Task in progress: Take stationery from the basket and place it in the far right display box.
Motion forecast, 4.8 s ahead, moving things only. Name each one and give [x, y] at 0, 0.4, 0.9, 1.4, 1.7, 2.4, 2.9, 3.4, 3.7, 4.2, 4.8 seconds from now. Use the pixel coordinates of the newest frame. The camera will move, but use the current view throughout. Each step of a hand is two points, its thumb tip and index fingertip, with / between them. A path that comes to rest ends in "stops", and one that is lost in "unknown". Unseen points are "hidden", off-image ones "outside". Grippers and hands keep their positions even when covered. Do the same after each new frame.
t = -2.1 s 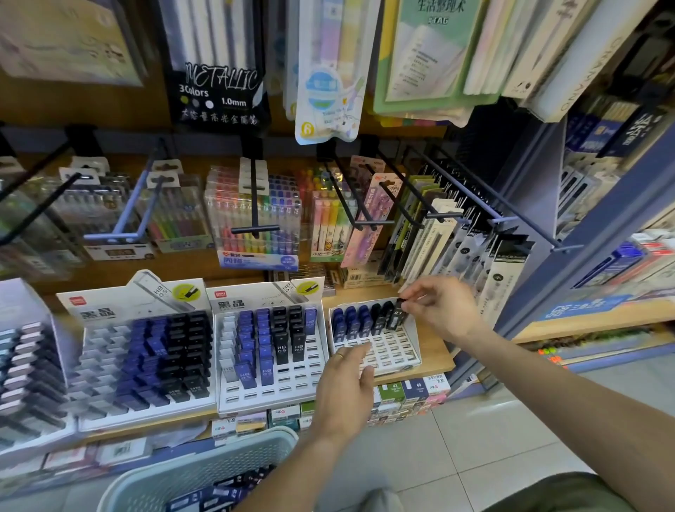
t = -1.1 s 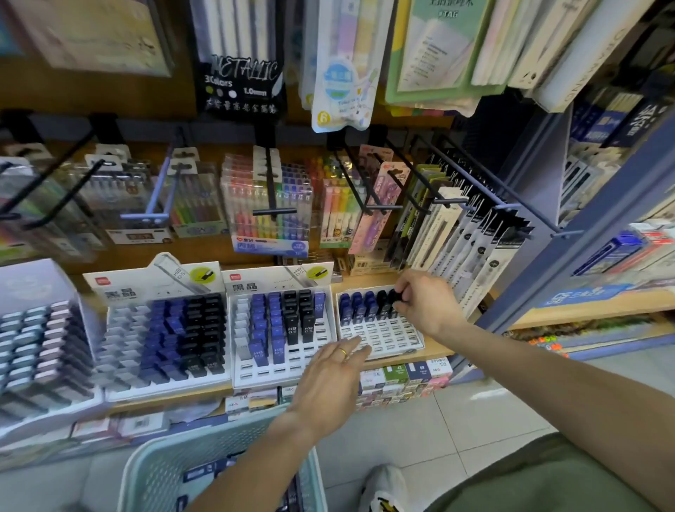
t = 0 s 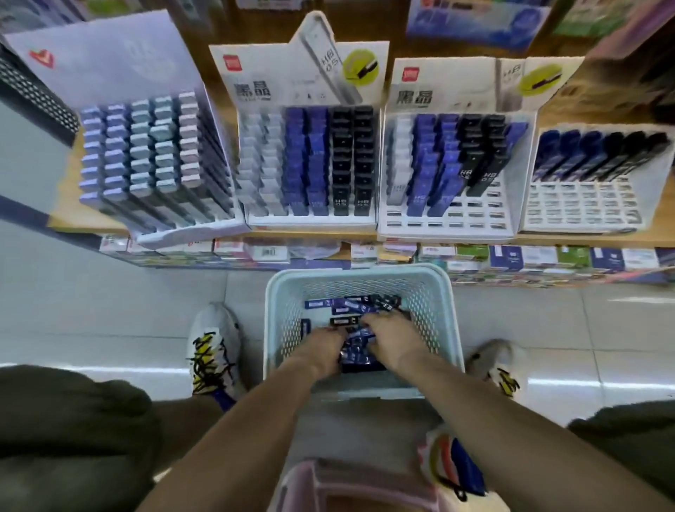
dark blue pencil lead case: hidden hidden hidden [357, 313] [369, 323] [432, 273] [461, 236] [462, 269] [582, 176] [558, 167] [552, 167]
dark blue pencil lead case: hidden hidden hidden hidden hidden [397, 249] [441, 218] [449, 246] [498, 197] [519, 188] [536, 180]
dark blue pencil lead case: hidden hidden hidden hidden hidden [340, 279] [367, 262] [399, 278] [439, 226] [475, 209] [481, 207]
left hand: [335, 359]/[344, 335] [343, 358]/[348, 345] [340, 365]/[340, 352] [339, 369]/[343, 358] [342, 341]/[341, 340] [396, 284]/[382, 281] [446, 264]/[431, 263] [462, 286]/[434, 278] [507, 232]/[480, 229] [519, 211]/[513, 202] [543, 206]/[526, 196]
right hand: [374, 344]/[363, 322] [386, 339]/[364, 325] [387, 344]/[377, 331] [383, 344]/[374, 334] [368, 329]/[368, 313] [452, 266]/[441, 235] [483, 215]/[484, 181] [471, 250]/[474, 225] [611, 165]/[627, 147] [577, 162]/[567, 154] [557, 171]/[552, 165]

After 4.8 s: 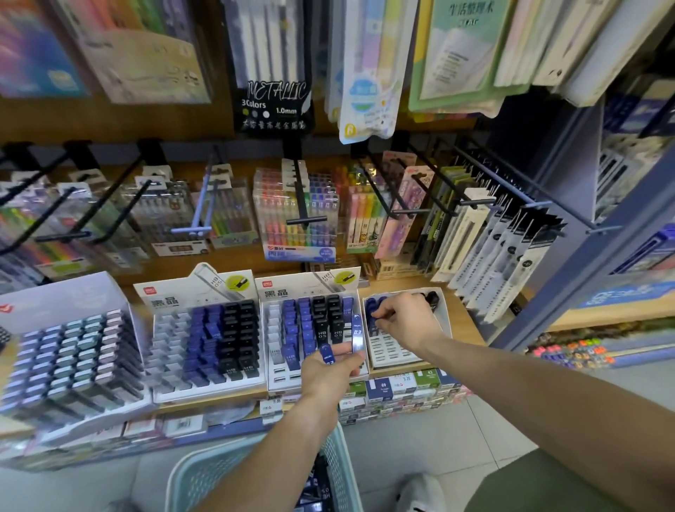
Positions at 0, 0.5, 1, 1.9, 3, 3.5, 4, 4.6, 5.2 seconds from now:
dark blue pencil lead case: [358, 334] [372, 335] [393, 316] [388, 316] stops
dark blue pencil lead case: [328, 357] [339, 357] [352, 364] [369, 347] [400, 318] stops
left hand: [365, 350]/[356, 344] [379, 356]/[369, 352] [355, 373]/[367, 353] [378, 355]/[367, 343] [360, 389]/[386, 346] [361, 387]/[388, 344] [362, 387]/[388, 345] [347, 386]/[364, 355] outside/[241, 460]
right hand: [379, 322]/[375, 318] [377, 327]/[372, 316] [403, 316]/[396, 309] [403, 310]/[392, 304] [411, 317]/[406, 312] [415, 313]/[404, 308] [416, 309]/[405, 307] [394, 343]/[382, 332] [306, 511]/[306, 469]

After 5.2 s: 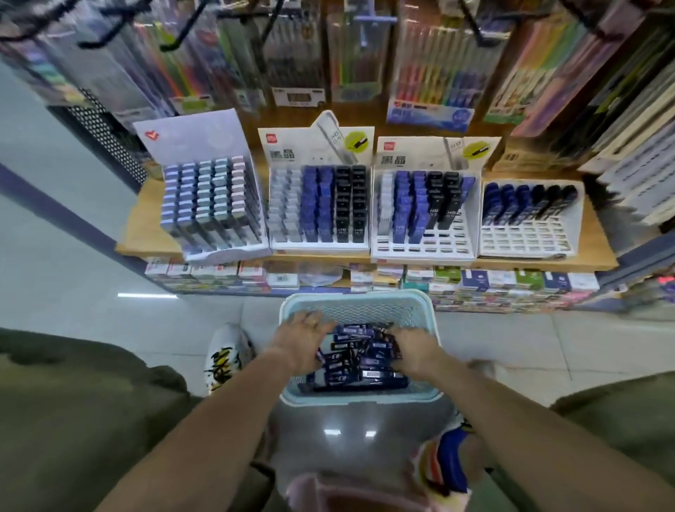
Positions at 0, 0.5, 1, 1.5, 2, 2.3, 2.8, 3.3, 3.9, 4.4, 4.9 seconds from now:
dark blue pencil lead case: hidden hidden hidden hidden hidden hidden [379, 290] [412, 219] [435, 220] [456, 209] [552, 188]
violet HB lead case: hidden hidden hidden hidden hidden [367, 333] [366, 291] [369, 233] [383, 224] [396, 219] [480, 233]
left hand: [323, 360]/[335, 314] [347, 354]/[352, 312] [346, 345]/[355, 318] [340, 344]/[350, 324] [337, 343]/[346, 329] [357, 327]/[362, 326] [385, 279]/[394, 271] [392, 220]/[397, 209] [425, 232]/[404, 245] [444, 233]/[433, 232] [488, 214]/[501, 216]
right hand: [390, 362]/[389, 333] [383, 366]/[383, 329] [388, 355]/[382, 323] [389, 359]/[379, 347] [376, 353]/[375, 344] [355, 335]/[361, 329] [378, 308]/[379, 284] [410, 225]/[414, 213] [441, 220]/[443, 192] [467, 192]/[468, 170] [562, 177]/[561, 166]

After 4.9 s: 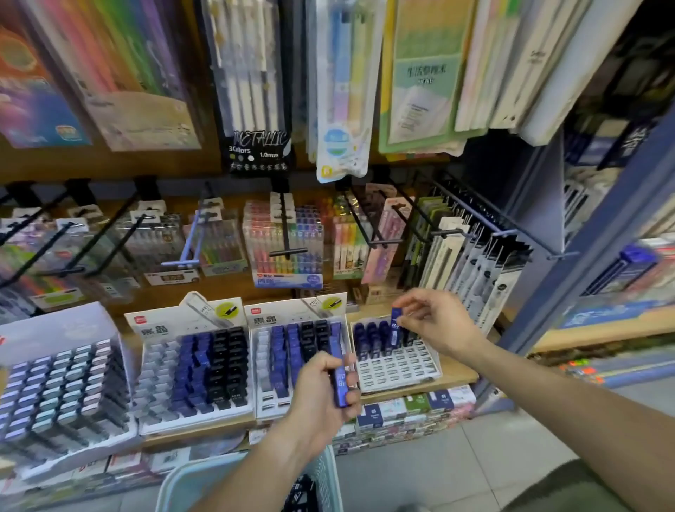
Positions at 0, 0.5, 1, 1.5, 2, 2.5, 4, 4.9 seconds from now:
dark blue pencil lead case: [394, 328] [402, 336] [371, 347] [364, 351] hidden hidden hidden hidden
violet HB lead case: [342, 382] [368, 376] [357, 386] [350, 386] [339, 392] [311, 396] [276, 381] hidden
violet HB lead case: hidden hidden hidden hidden hidden hidden [270, 415] [271, 385]
left hand: [345, 363]/[357, 362] [369, 375]/[372, 372] [356, 391]/[360, 383] [350, 392]/[352, 385] [335, 394]/[340, 388] [287, 399]/[292, 389] [275, 434]/[275, 414] [267, 404]/[258, 412]
right hand: [399, 319]/[395, 310] [404, 335]/[397, 329] [377, 346]/[369, 340] [373, 345]/[369, 345] [330, 371]/[330, 360] [339, 394]/[333, 391] [288, 381]/[281, 363] [294, 384]/[291, 372]

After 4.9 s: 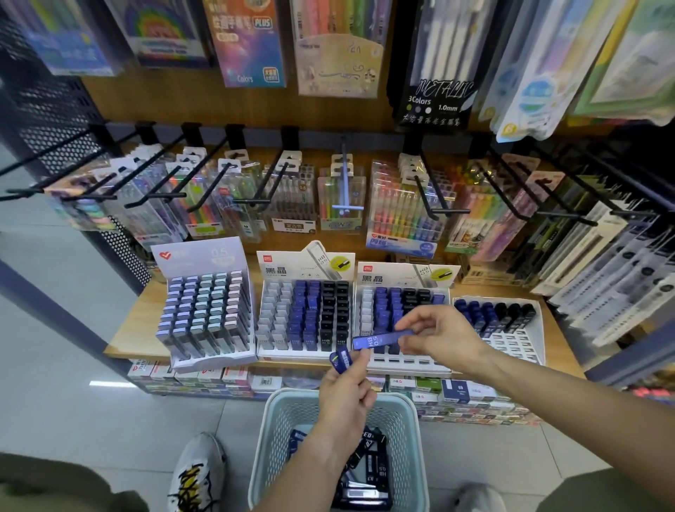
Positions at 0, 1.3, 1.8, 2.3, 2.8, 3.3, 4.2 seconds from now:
dark blue pencil lead case: hidden hidden [363, 378] [386, 383] [408, 362] [470, 358] [484, 327]
dark blue pencil lead case: hidden hidden [353, 382] [358, 377] [372, 379] [427, 363] [460, 355]
left hand: [373, 355]/[362, 360] [374, 382]/[376, 372] [368, 371]/[377, 367] [399, 377]/[386, 367] [409, 374]/[400, 366] [465, 361]/[460, 349] [469, 371]/[467, 361]
right hand: [401, 343]/[399, 331] [385, 337]/[379, 329] [388, 332]/[378, 328] [384, 356]/[382, 349] [425, 386]/[428, 370] [461, 349]/[453, 330] [492, 327]/[484, 322]

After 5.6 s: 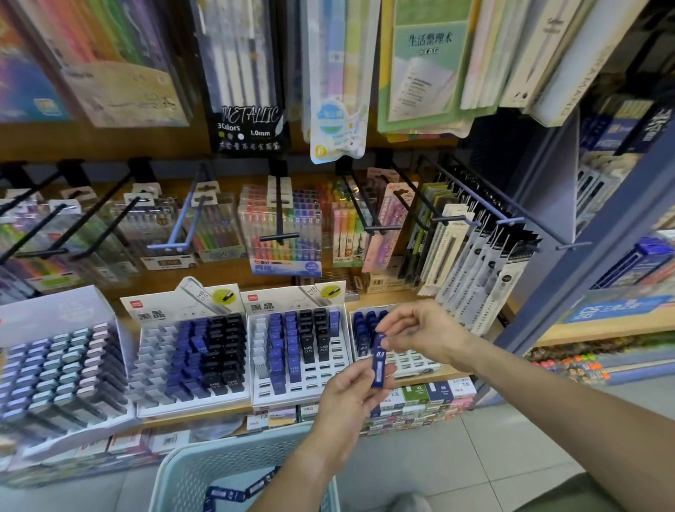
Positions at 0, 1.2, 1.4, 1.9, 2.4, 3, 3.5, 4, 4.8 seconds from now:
dark blue pencil lead case: [379, 360] [389, 339] [388, 339] [388, 339] [388, 339] [388, 339] [388, 339] [388, 339] hidden
black pencil lead case: hidden hidden hidden hidden hidden outside outside [256, 457] [326, 312]
bunch of black lead cases: hidden hidden hidden hidden hidden outside outside [241, 471] [299, 332]
left hand: [370, 373]/[383, 362] [356, 404]/[380, 359] [359, 398]/[381, 359] [225, 479]/[233, 444] outside/[240, 504] outside/[247, 503] outside/[248, 511] [260, 472]/[264, 480] [320, 315]/[340, 325]
right hand: [386, 347]/[382, 331] [398, 335]/[395, 331] [397, 338]/[394, 320] [272, 502]/[278, 474] outside/[273, 503] outside/[272, 508] outside [263, 463]/[258, 446] [336, 298]/[330, 274]

